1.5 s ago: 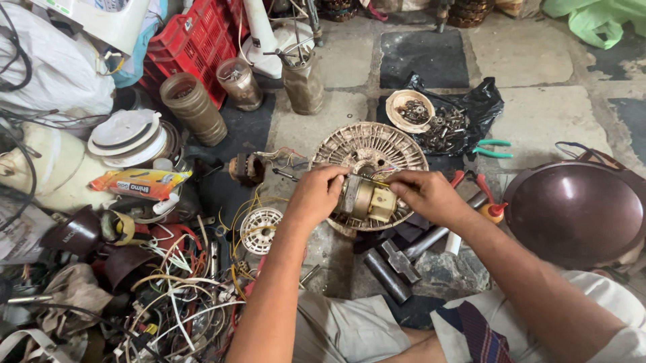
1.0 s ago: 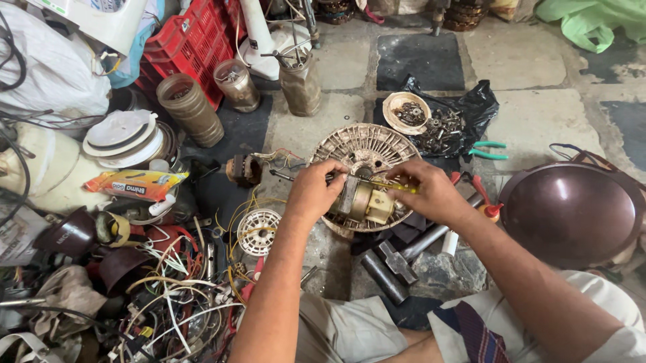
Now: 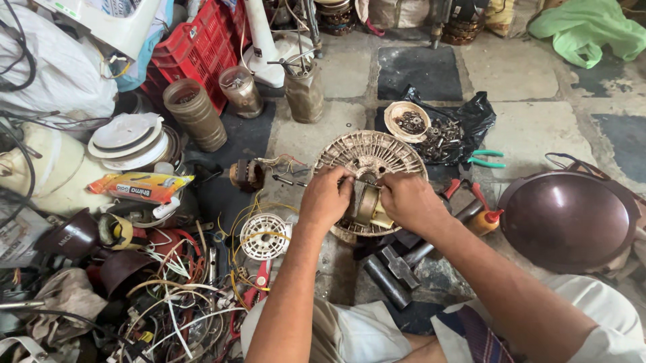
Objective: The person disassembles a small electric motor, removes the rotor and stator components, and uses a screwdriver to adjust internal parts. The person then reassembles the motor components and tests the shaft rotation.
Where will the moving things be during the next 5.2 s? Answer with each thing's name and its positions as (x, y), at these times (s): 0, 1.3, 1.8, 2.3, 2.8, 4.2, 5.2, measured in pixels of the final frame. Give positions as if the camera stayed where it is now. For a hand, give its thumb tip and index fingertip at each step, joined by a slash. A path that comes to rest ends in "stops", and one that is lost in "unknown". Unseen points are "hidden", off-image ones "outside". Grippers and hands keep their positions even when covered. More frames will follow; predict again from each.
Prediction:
yellow screwdriver: (370, 183) hidden hidden hidden hidden hidden (382, 306)
left hand: (349, 179)/(347, 176) (355, 175)/(352, 171) (356, 172)/(350, 171) (357, 174)/(350, 171) (355, 186)/(353, 183) (300, 251)/(300, 250) (379, 206)/(356, 200)
right hand: (382, 189)/(383, 184) (362, 204)/(374, 187) (362, 204)/(373, 186) (363, 204)/(374, 186) (377, 195)/(380, 188) (359, 296)/(355, 282) (371, 229)/(372, 185)

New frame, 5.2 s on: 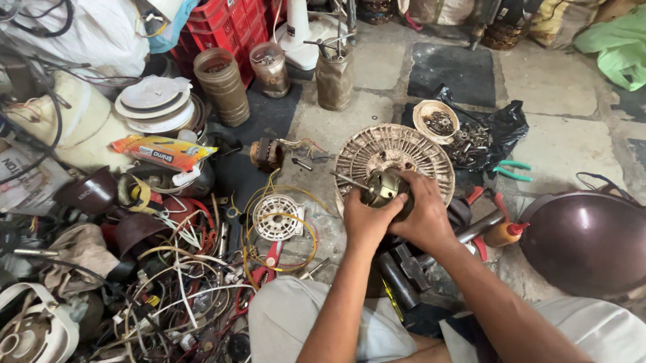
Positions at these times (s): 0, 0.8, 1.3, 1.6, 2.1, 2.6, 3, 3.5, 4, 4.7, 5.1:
round motor end cover: (381, 189) (301, 171) (336, 193) (341, 186) stops
blue rotor with steel shaft: (355, 184) (390, 191) (383, 198) (377, 197) (377, 197) (376, 198) (375, 199) (377, 200) (378, 202) (404, 195) (416, 206)
stator with copper windings: (398, 196) (404, 197) (398, 203) (393, 202) (394, 201) (395, 202) (394, 203) (394, 203) (394, 204) (411, 203) (415, 210)
motor rear housing with gearbox: (406, 205) (423, 204) (417, 209) (412, 208) (412, 207) (411, 207) (410, 208) (410, 208) (410, 209) (433, 214) (410, 236)
left hand: (404, 196)/(380, 187) (267, 172)/(307, 156) (307, 182)/(313, 184) (316, 177)/(320, 187) (377, 202)/(373, 199) (381, 201)/(376, 201) (378, 200)/(374, 199) (378, 203)/(379, 194) (376, 201)/(374, 193) (412, 198)/(399, 172) (450, 230)/(390, 193)
right hand: (392, 218)/(400, 174) (397, 222)/(417, 176) (393, 226)/(410, 179) (390, 226)/(407, 180) (392, 224)/(407, 178) (391, 225)/(407, 179) (391, 226)/(406, 179) (390, 225)/(406, 179) (391, 225)/(406, 178) (407, 230)/(419, 175) (417, 240)/(440, 183)

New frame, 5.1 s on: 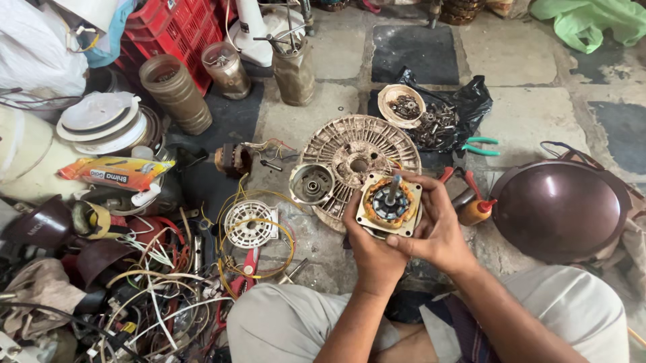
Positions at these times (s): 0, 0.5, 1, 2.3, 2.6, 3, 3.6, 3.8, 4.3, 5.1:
blue rotor with steel shaft: (391, 200) (406, 233) (399, 237) (387, 250) (566, 123) (546, 179) (526, 165) (519, 161) (508, 158) (466, 196)
stator with copper windings: (390, 204) (402, 242) (392, 252) (376, 256) (355, 258) (355, 222) (394, 167) (389, 170) (376, 165) (382, 168)
motor rear housing with gearbox: (388, 231) (395, 268) (384, 279) (373, 282) (353, 280) (351, 245) (365, 222) (369, 216) (378, 201) (376, 203)
left hand: (422, 224)/(359, 192) (433, 253)/(377, 214) (422, 263)/(372, 218) (425, 270)/(356, 229) (382, 269)/(335, 237) (385, 233)/(338, 208) (407, 182)/(374, 154) (403, 186)/(368, 164) (393, 175)/(347, 163) (489, 207)/(466, 157)
right hand: (389, 239)/(408, 177) (431, 216)/(418, 198) (419, 212)/(416, 200) (455, 210)/(418, 228) (593, 124)/(557, 147) outside outside/(633, 123) outside/(625, 119) outside/(617, 109) (603, 127)/(548, 115)

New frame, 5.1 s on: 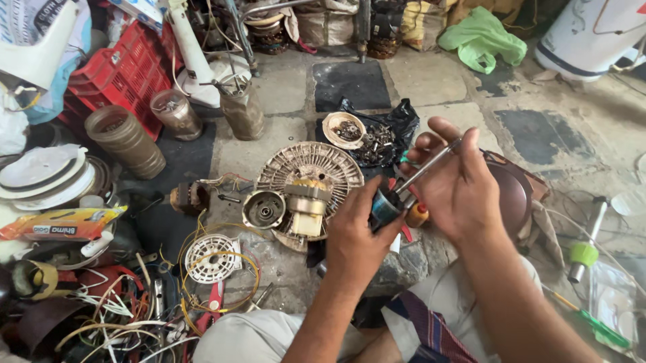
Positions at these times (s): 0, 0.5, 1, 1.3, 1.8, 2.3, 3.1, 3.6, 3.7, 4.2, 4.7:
blue rotor with steel shaft: (387, 206) (390, 229) (390, 233) (391, 234) (378, 241) (366, 242) (358, 246) (300, 224) (306, 226) (324, 235) (333, 242)
left hand: (407, 213)/(380, 172) (392, 243)/(387, 195) (393, 252)/(390, 203) (378, 233)/(386, 202) (362, 241)/(373, 208) (353, 243)/(365, 212) (346, 255)/(358, 215) (285, 231)/(310, 219) (293, 231)/(310, 218) (324, 246)/(325, 220) (337, 254)/(333, 227)
right hand: (475, 137)/(437, 131) (409, 230)/(402, 207) (406, 232)/(408, 216) (406, 230)/(405, 212) (396, 239)/(385, 213) (413, 224)/(414, 212) (410, 231)/(411, 214) (457, 197)/(458, 184) (410, 236)/(409, 221) (371, 250)/(372, 235) (357, 249)/(356, 237)

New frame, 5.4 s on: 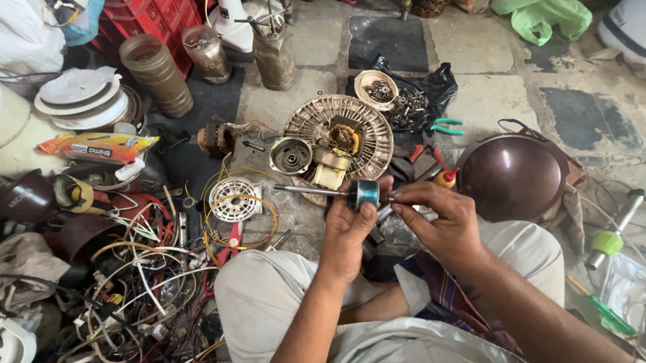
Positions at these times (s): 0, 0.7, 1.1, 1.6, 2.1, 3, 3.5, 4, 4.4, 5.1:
blue rotor with steel shaft: (364, 195) (371, 196) (335, 211) (324, 221) (339, 221) (334, 222) (338, 220) (329, 220) (333, 208) hidden
stator with copper windings: (344, 136) (344, 136) (344, 136) (344, 136) (344, 136) (344, 136) (344, 136) (344, 136) (344, 136) (363, 146)
left hand: (370, 206)/(371, 180) (384, 209)/(374, 187) (352, 219)/(335, 198) (336, 224)/(330, 214) (345, 223)/(344, 219) (344, 217)/(341, 221) (348, 212)/(339, 233) (339, 216)/(330, 236) (346, 198)/(310, 179) (340, 185)/(305, 162)
right hand: (398, 207)/(400, 198) (424, 204)/(411, 194) (415, 220)/(407, 212) (392, 239)/(388, 228) (379, 251)/(378, 241) (384, 241)/(381, 231) outside/(384, 355) (412, 185)/(404, 164) (378, 121)/(371, 129) (381, 163)/(381, 149)

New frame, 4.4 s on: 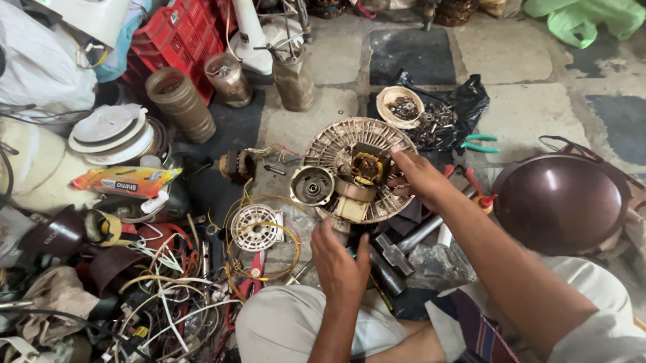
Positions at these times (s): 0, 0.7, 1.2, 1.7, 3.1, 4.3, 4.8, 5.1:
blue rotor with steel shaft: (351, 248) hidden hidden hidden hidden hidden (360, 251) (371, 253)
stator with copper windings: (368, 164) (378, 191) (377, 200) (357, 219) (350, 228) (327, 219) (280, 216) (298, 218)
motor rear housing with gearbox: (354, 200) (346, 213) (342, 219) (342, 232) (346, 246) (321, 237) (279, 236) (295, 237)
left hand: (365, 236)/(326, 218) (357, 226)/(320, 205) (360, 236)/(317, 213) (368, 235)/(324, 211) (380, 240)/(349, 213) (353, 235)/(312, 209) (312, 222)/(270, 214) (325, 224)/(281, 211)
right hand: (397, 153)/(390, 158) (399, 209)/(398, 192) (403, 225)/(401, 203) (367, 254)/(378, 227) (346, 271)/(360, 206) (389, 230)/(393, 206) (353, 264)/(361, 240) (357, 266)/(362, 244)

